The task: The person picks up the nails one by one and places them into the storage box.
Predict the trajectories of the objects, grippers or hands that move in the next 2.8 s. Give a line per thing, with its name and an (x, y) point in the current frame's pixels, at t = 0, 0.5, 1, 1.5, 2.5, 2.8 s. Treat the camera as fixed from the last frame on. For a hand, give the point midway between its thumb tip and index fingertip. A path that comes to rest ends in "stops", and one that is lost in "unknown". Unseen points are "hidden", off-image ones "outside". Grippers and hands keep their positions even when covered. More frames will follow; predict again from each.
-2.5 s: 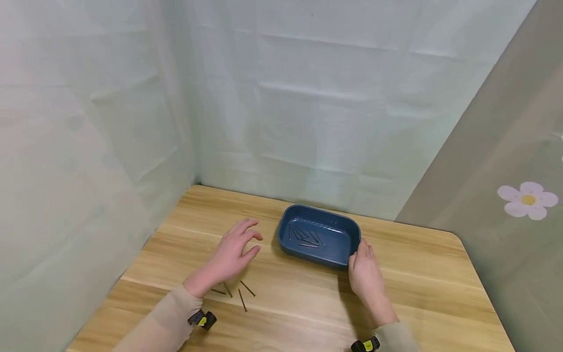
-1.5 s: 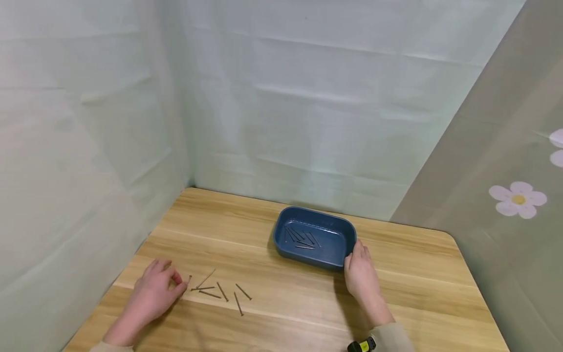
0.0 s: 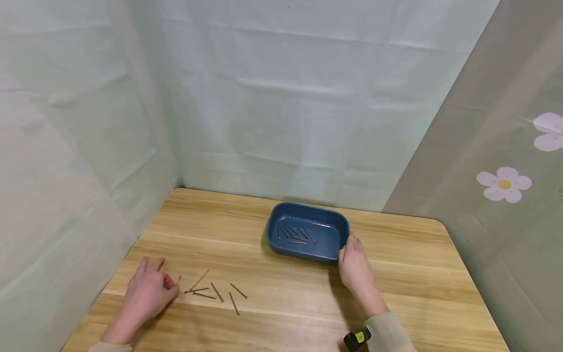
dark metal nail: (178, 283) (194, 269) (227, 259) (236, 257) (265, 248) (279, 245)
left hand: (164, 291) (181, 278) (212, 267) (221, 265) (250, 257) (264, 254)

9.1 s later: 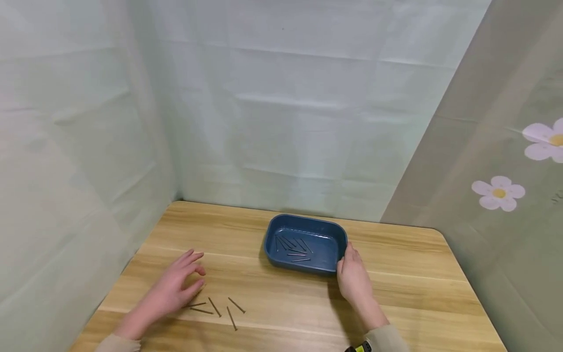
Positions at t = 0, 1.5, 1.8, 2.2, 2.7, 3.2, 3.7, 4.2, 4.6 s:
thin metal nail: hidden (200, 291) (200, 290) (199, 290) (198, 290) (203, 280) (218, 273) (261, 259) (291, 259)
left hand: (193, 282) (183, 299) (183, 299) (181, 299) (181, 299) (186, 288) (202, 281) (243, 269) (275, 267)

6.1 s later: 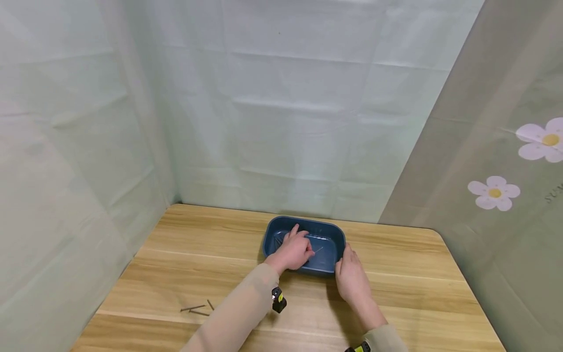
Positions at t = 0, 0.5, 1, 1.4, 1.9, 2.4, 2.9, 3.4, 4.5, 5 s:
left hand: (301, 256) (305, 258) (304, 258) (305, 257) (307, 256) (305, 252) (299, 253) (287, 255) (225, 268) (192, 287)

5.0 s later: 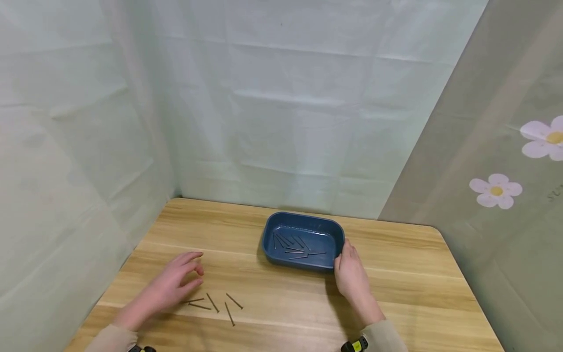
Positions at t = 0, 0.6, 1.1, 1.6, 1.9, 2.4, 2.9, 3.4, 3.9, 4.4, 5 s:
dark metal nail: (194, 300) (194, 300) (194, 300) (194, 298) (195, 296) (200, 291) (215, 283) (232, 276) (250, 272) (265, 269) (284, 261)
left hand: (192, 280) (177, 298) (176, 301) (174, 303) (173, 303) (180, 298) (195, 292) (212, 283) (230, 279) (246, 276) (264, 267)

